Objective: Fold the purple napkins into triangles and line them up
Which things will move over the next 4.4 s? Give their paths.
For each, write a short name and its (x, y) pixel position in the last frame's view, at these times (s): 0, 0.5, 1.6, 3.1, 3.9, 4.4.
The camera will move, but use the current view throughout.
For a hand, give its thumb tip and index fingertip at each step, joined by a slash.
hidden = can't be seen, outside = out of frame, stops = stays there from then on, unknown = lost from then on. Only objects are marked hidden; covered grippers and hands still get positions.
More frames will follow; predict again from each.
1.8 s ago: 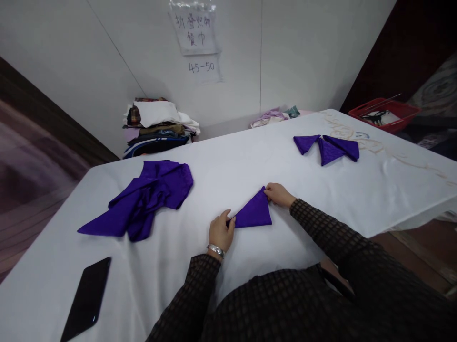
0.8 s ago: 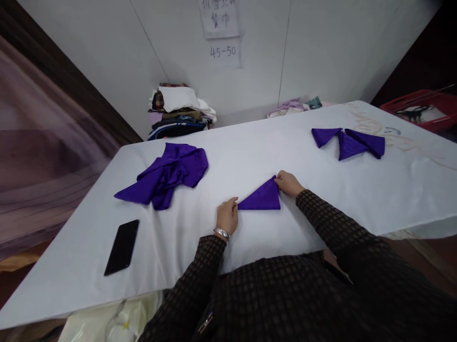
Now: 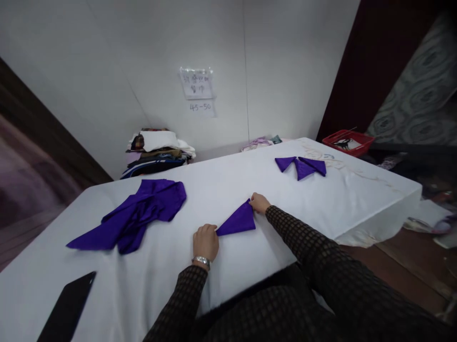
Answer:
left hand: (215, 231)/(219, 227) (248, 226)/(243, 214) (251, 228)/(245, 215) (228, 237)/(224, 224) (221, 238)/(220, 235) (223, 238)/(221, 236)
right hand: (251, 202)/(251, 201) (249, 203)/(252, 209) (240, 213)/(236, 205) (237, 231)/(238, 214) stops

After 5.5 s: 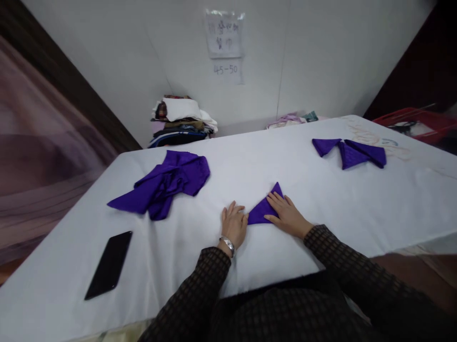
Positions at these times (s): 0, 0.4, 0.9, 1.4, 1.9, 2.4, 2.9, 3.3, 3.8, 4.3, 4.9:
folded purple napkin: (266, 210) (271, 210) (267, 209) (266, 209) (268, 211) (273, 210) (273, 210) (274, 207) (270, 212) (272, 209) (273, 207)
left hand: (248, 215)/(250, 220) (249, 220)/(250, 225) (248, 218)/(249, 223) (243, 215)/(243, 216) (276, 221)/(265, 202) (281, 226)/(267, 203) (282, 225)/(267, 203) (270, 209)/(268, 204) (262, 210)/(261, 208) (260, 211)/(260, 211) (265, 197)/(264, 187)
right hand: (267, 217)/(266, 198) (269, 219)/(267, 201) (267, 217)/(266, 200) (265, 217)/(265, 197) (269, 214)/(265, 199) (271, 201)/(269, 187) (272, 194)/(271, 183) (287, 205)/(284, 194) (290, 210)/(283, 192) (267, 236)/(261, 212) (265, 239)/(261, 215)

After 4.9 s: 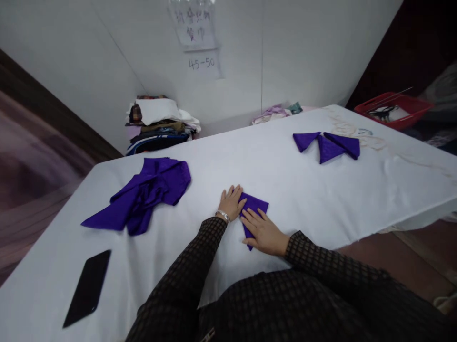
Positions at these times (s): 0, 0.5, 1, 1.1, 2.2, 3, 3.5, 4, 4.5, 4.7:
left hand: (245, 200)/(243, 189) (242, 198)/(241, 189) (225, 203)/(222, 205) (224, 205)/(222, 207) (259, 229)/(256, 208) (255, 230)/(256, 210) (218, 226)/(220, 219) (225, 225)/(227, 221) (223, 224)/(225, 224) (222, 224)/(224, 223)
right hand: (242, 243)/(239, 219) (248, 259)/(238, 238) (265, 246)/(256, 236) (266, 246)/(257, 237) (279, 243)/(267, 234) (245, 237)/(244, 210) (246, 237)/(245, 215) (246, 236)/(243, 215) (244, 238)/(240, 219) (244, 239)/(240, 219)

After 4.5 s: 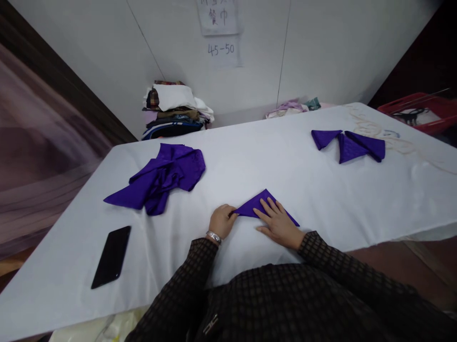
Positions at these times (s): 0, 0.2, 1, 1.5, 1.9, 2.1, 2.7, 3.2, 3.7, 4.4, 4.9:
left hand: (237, 213)/(238, 213) (235, 213)/(238, 212) (238, 209)/(236, 214) (250, 207)/(251, 198) (264, 216)/(260, 198) (264, 216)/(259, 197) (263, 214)/(258, 196) (267, 214)/(260, 196) stops
right hand: (258, 229)/(254, 210) (257, 229)/(254, 210) (257, 229)/(254, 210) (257, 229)/(254, 210) (257, 229)/(256, 205) (265, 231)/(264, 207) (287, 241)/(283, 215) (302, 243)/(299, 220) (259, 219)/(259, 196) (260, 210)/(258, 194) (264, 194)/(263, 182)

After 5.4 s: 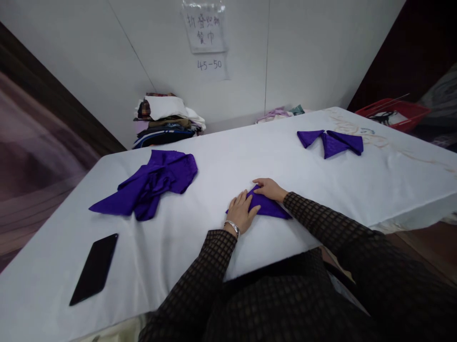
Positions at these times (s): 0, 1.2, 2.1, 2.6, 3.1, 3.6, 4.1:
folded purple napkin: (260, 203) (261, 207) (261, 209) (256, 205) (248, 199) stops
left hand: (257, 205)/(252, 195) (243, 197)/(247, 201) (246, 199)/(247, 204) (244, 198)/(244, 205) (236, 194)/(236, 201) (234, 195)/(233, 199) (233, 195)/(231, 197)
right hand: (255, 192)/(252, 182) (255, 190)/(251, 183) (254, 195)/(250, 186) (251, 195)/(248, 184) (263, 202)/(259, 190) (273, 203)/(266, 193) (275, 208)/(271, 201)

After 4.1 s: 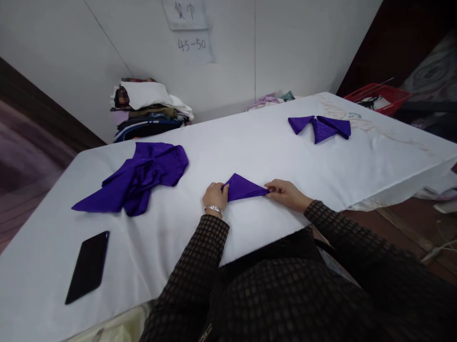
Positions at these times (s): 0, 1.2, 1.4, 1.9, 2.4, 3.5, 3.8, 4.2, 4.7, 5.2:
left hand: (227, 184)/(225, 187) (229, 189)/(231, 186) (236, 198)/(232, 187) (230, 200)/(233, 190) (222, 203)/(232, 195) (207, 202)/(210, 195) (209, 206)/(211, 195) (214, 206)/(217, 199) (220, 204)/(223, 198) (234, 199)/(234, 190)
right hand: (269, 194)/(264, 188) (270, 193)/(264, 195) (271, 193)/(264, 195) (268, 194)/(266, 197) (269, 194)/(267, 198) (238, 205)/(233, 187) (238, 205)/(233, 187) (242, 209)/(239, 190) stops

